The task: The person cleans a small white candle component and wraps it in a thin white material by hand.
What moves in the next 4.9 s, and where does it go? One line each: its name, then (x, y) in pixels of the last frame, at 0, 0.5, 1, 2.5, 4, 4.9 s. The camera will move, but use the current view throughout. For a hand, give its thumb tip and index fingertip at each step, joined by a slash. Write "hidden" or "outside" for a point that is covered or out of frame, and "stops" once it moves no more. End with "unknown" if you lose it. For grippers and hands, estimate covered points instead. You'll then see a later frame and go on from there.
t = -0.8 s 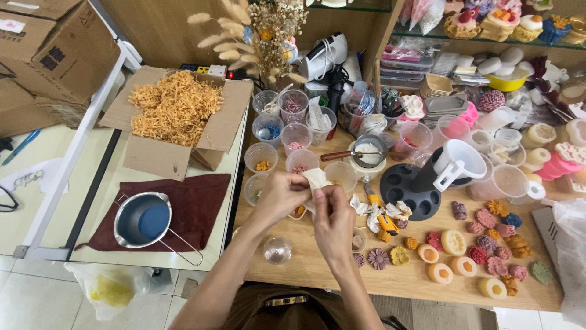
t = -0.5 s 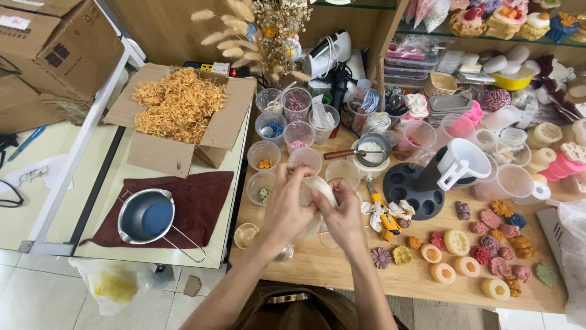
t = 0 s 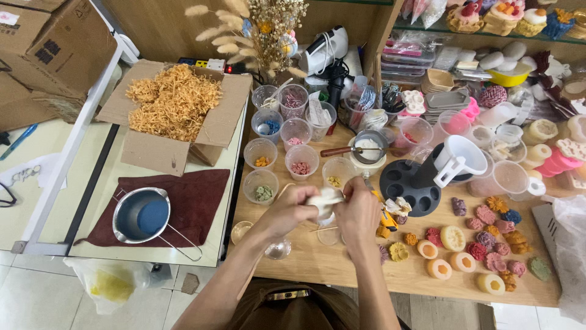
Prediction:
white latex glove: (325, 202) (316, 173) (335, 176) (317, 175) (283, 179) (325, 170)
left hand: (319, 214)/(321, 211) (315, 181)/(313, 181) (315, 207)/(312, 202) (323, 204)/(319, 194) (309, 191)/(305, 196) (320, 198)/(313, 202)
right hand: (344, 199)/(348, 194) (322, 208)/(328, 203) (337, 175)/(335, 180) (327, 177)/(312, 175) (310, 195)/(295, 192) (348, 162)/(319, 154)

